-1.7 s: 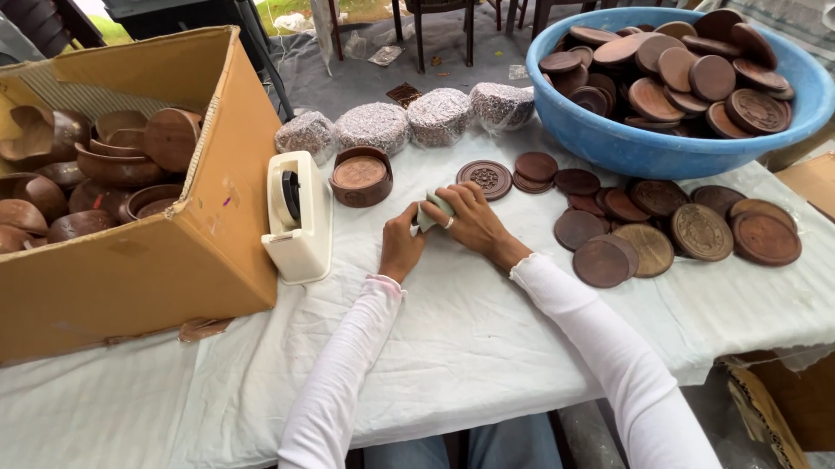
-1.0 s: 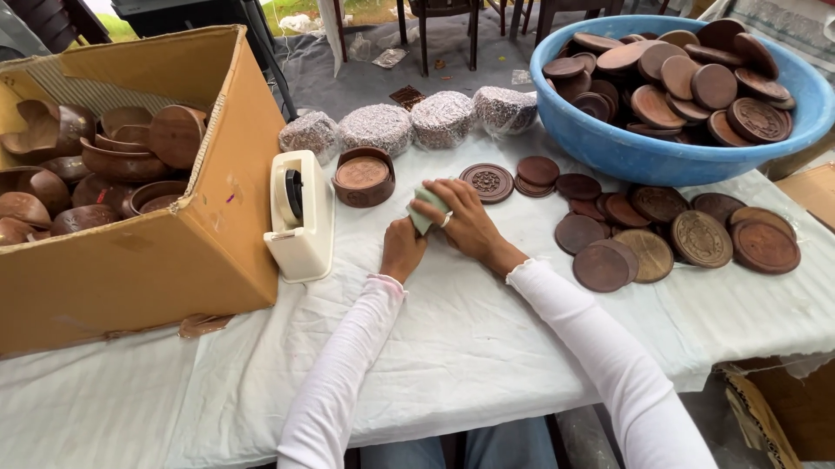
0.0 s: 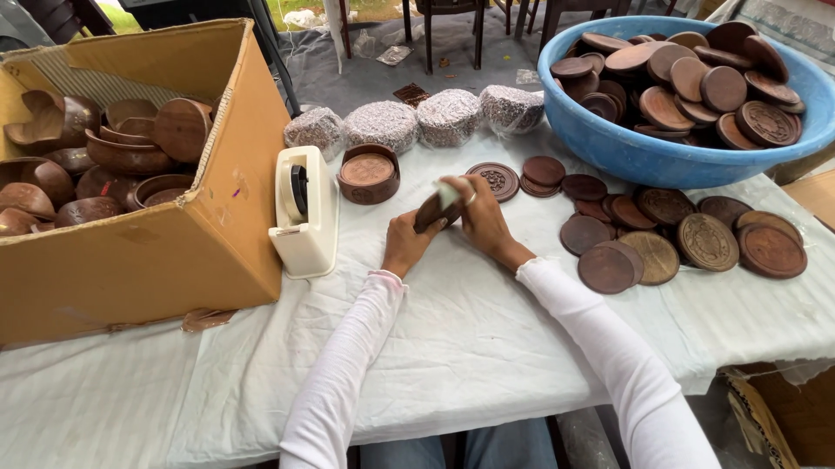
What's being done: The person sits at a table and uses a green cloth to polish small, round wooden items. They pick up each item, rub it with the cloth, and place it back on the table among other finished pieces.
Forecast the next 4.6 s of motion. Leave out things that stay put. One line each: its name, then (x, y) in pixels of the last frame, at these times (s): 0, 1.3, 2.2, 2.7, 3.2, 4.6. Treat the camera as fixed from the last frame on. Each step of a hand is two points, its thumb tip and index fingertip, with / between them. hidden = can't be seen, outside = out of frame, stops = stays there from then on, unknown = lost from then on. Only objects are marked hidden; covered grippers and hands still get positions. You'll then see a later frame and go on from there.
green cloth: (447, 194) (443, 189) (440, 197) (446, 192) (432, 203) (444, 197)
right hand: (450, 203)/(442, 180) (447, 197)/(437, 176) (446, 206)/(437, 180) (450, 200)/(442, 181) (432, 218)/(421, 196) (444, 205)/(438, 184)

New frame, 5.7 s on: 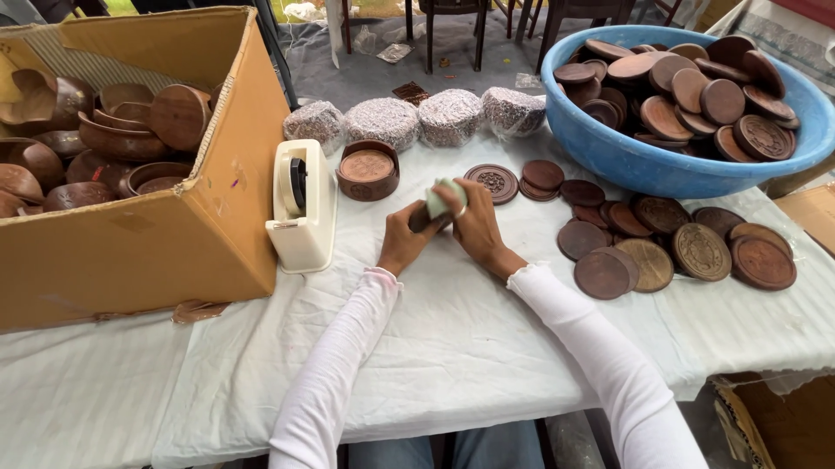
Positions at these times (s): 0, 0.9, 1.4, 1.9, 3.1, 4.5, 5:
green cloth: (444, 198) (426, 207) (447, 198) (457, 187) (430, 209) (444, 194) (454, 188)
left hand: (443, 220)/(435, 207) (439, 226)/(429, 218) (440, 219)/(431, 205) (444, 223)/(428, 201) (443, 230)/(429, 225) stops
right hand: (447, 208)/(439, 186) (431, 220)/(410, 201) (454, 203)/(446, 181) (456, 195)/(454, 179) (433, 219)/(420, 200) (442, 205)/(437, 177) (452, 194)/(447, 176)

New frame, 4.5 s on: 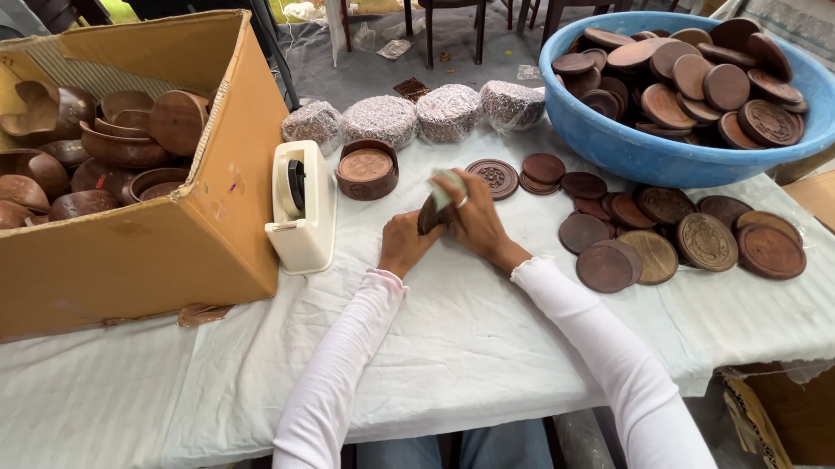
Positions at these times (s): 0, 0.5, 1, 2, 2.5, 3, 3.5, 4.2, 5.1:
green cloth: (444, 190) (454, 183) (425, 205) (441, 191) (425, 210) (459, 171) (434, 195) (431, 195) (423, 212)
dark round wooden coaster: (432, 212) (437, 205) (427, 223) (429, 212) (422, 224) (418, 201) stops
left hand: (445, 226)/(433, 222) (448, 226)/(434, 223) (442, 227)/(430, 217) (444, 223)/(435, 215) (437, 228)/(429, 222) (410, 188)/(411, 188) (396, 189)/(415, 190) (391, 193)/(407, 202) (396, 195)/(406, 190)
right hand: (442, 201)/(436, 173) (452, 190)/(446, 171) (425, 223)/(410, 198) (441, 204)/(434, 176) (426, 224)/(409, 205) (456, 184)/(457, 154) (445, 203)/(427, 196) (435, 210)/(422, 192) (429, 220)/(426, 207)

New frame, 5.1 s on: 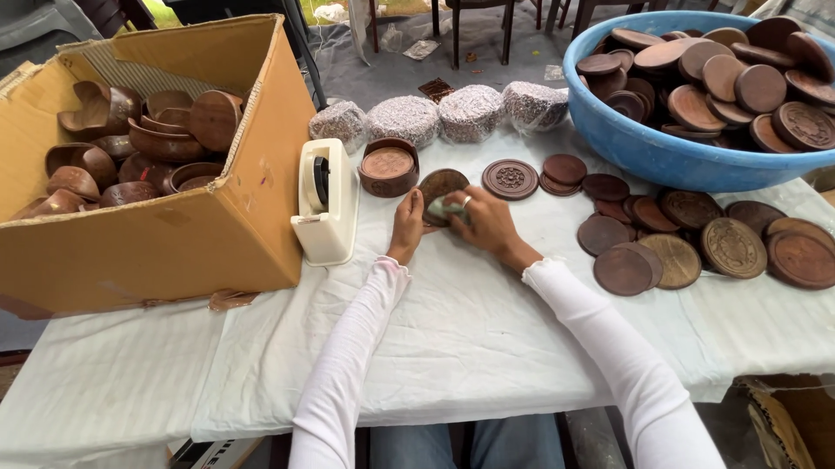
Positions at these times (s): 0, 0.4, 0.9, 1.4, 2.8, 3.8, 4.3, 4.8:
dark round wooden coaster: (442, 197) (441, 200) (454, 198) (462, 199) (450, 200) (448, 201) (447, 203) (452, 199)
left hand: (418, 190)/(429, 185) (416, 191)/(431, 190) (445, 202)/(444, 190) (460, 233)/(449, 190) (461, 232)/(444, 196) (461, 230)/(446, 195) (458, 230)/(444, 193) (454, 229)/(440, 190)
right hand: (451, 215)/(448, 202) (456, 210)/(455, 198) (449, 213)/(443, 197) (452, 218)/(438, 207) (454, 222)/(436, 203) (466, 211)/(449, 182) (462, 220)/(442, 185) (458, 226)/(434, 195)

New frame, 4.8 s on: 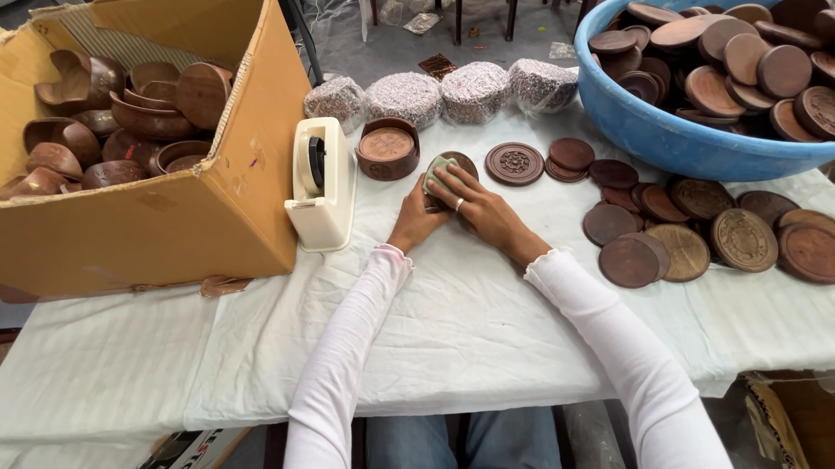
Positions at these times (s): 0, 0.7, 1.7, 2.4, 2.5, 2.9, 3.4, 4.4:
green cloth: (438, 173) (460, 168) (442, 183) (440, 180) (446, 171) (455, 174) (465, 164) (458, 173)
dark round wooden coaster: (451, 179) (452, 185) (440, 194) (454, 175) stops
left hand: (453, 210)/(439, 170) (455, 210)/(449, 174) (444, 197)/(440, 192) (442, 193)/(440, 173) (446, 197)/(439, 178) (446, 198)/(433, 162) stops
right hand: (456, 207)/(432, 175) (466, 187)/(450, 151) (453, 194)/(430, 177) (458, 190)/(439, 167) (456, 188)/(435, 167) (464, 191)/(444, 167) (471, 174)/(462, 156) (466, 175)/(461, 168)

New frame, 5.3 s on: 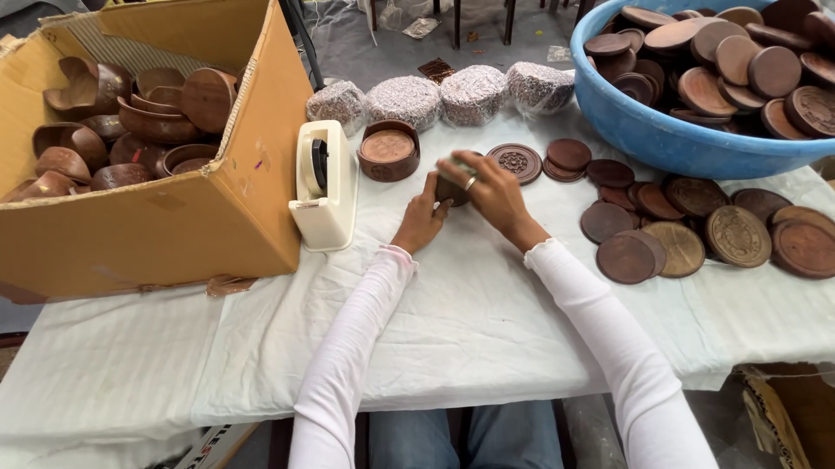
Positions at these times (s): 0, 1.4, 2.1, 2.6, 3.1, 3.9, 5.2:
green cloth: (453, 171) (453, 180) (449, 181) (465, 175) (461, 171) (447, 194) (441, 199)
left hand: (448, 203)/(438, 171) (456, 206)/(453, 182) (462, 211)/(456, 202) (460, 199)/(455, 189) (456, 196)/(445, 184) (427, 177)/(435, 169) (424, 178)/(436, 178)
right hand: (457, 179)/(438, 161) (457, 187)/(441, 161) (451, 192)/(432, 170) (475, 179)/(459, 156) (468, 176)/(455, 151) (450, 203)/(441, 191) (449, 206)/(439, 193)

